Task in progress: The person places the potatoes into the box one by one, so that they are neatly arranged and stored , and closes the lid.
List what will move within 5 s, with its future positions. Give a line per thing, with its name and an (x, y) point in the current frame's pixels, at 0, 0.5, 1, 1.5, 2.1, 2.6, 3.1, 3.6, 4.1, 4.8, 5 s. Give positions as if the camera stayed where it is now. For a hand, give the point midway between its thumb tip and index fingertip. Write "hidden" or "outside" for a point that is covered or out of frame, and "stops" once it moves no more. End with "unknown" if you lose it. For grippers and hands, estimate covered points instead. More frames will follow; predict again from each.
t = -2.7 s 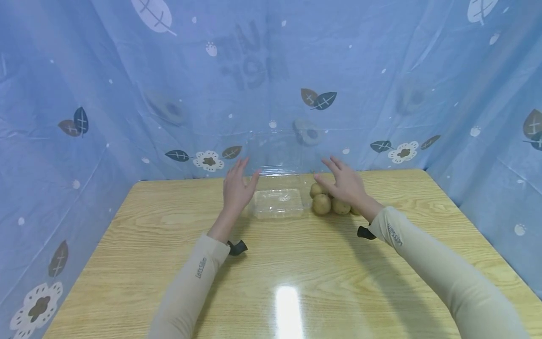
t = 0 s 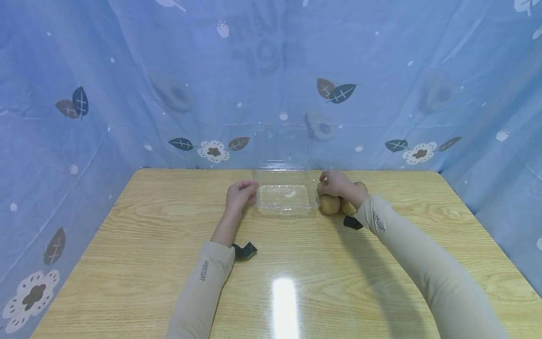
small brown potato: (324, 187) (326, 178) (306, 171) (287, 180) (267, 184) stops
right hand: (322, 185) (326, 176) (305, 171) (284, 182) (265, 185) (263, 185) (267, 185) (281, 180) (304, 182) (331, 195) (330, 198)

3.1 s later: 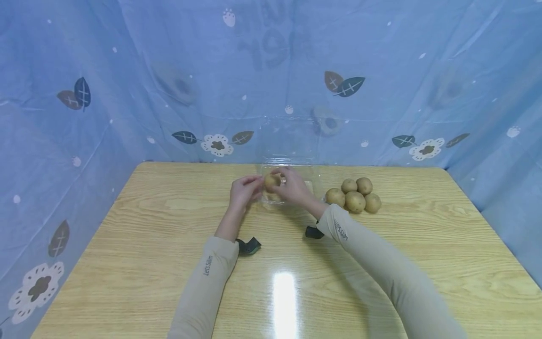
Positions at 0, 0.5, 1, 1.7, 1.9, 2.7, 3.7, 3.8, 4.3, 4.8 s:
round brown potato: (335, 199) (335, 199) (335, 199) (335, 199) (334, 199) (332, 197) (333, 191) (333, 188) (326, 181) (291, 183)
right hand: (271, 180) (286, 176) (310, 177) (337, 191) (335, 195) (330, 199) (329, 195) (330, 192) (323, 186) (288, 187)

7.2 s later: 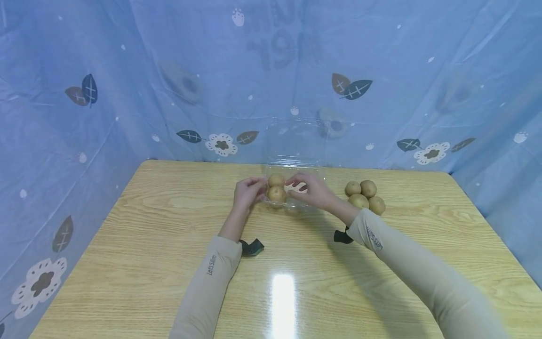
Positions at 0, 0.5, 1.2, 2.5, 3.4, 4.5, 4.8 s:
smallest brown potato: (352, 188) (352, 188) (352, 188) (349, 185) (337, 174) (295, 182) (292, 182)
right hand: (289, 189) (317, 187) (350, 181) (348, 186) (335, 175) (293, 185) (290, 185)

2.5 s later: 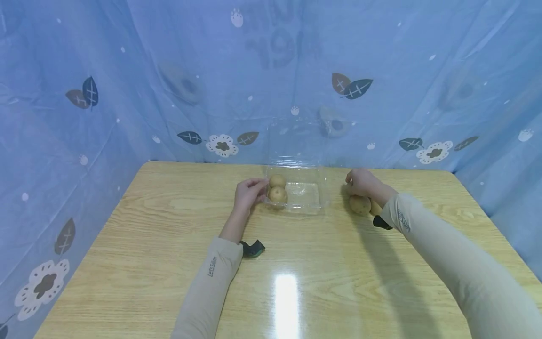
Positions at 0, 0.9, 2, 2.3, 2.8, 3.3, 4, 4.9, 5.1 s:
smallest brown potato: (351, 186) (338, 174) (296, 183) stops
right hand: (350, 186) (336, 175) (294, 185) (291, 185) (290, 186) (302, 183) (341, 188) (357, 203) (358, 202)

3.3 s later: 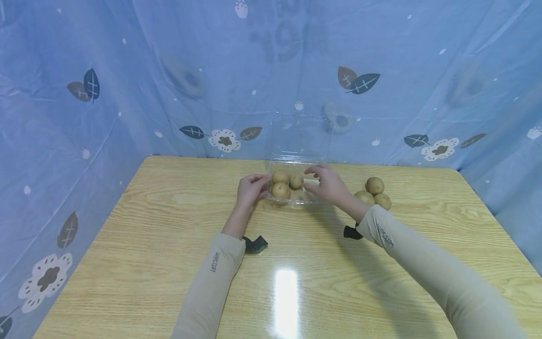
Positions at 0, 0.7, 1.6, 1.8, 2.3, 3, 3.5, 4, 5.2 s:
large brown potato: (364, 198) hidden (361, 201) (360, 200) (357, 200) (359, 190) (335, 178) (305, 183) (299, 191)
right hand: (306, 180) (345, 185) (361, 200) (362, 200) (356, 199) (357, 190) (331, 180) (302, 185) (294, 191)

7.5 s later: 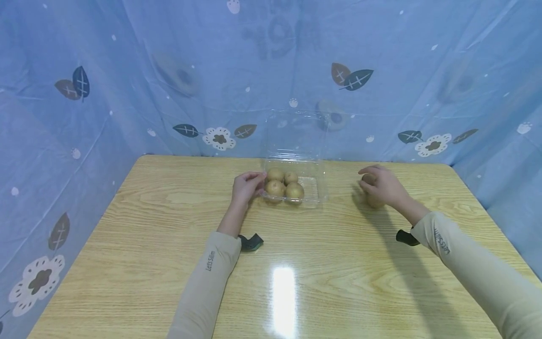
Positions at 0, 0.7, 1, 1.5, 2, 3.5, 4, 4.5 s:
darker brown potato: (368, 181) (369, 182) (366, 182) (363, 182) (358, 176) (305, 175) (305, 178) (305, 182)
right hand: (362, 179) (369, 180) (364, 182) (362, 181) (357, 178) (305, 179) (304, 178) (307, 168)

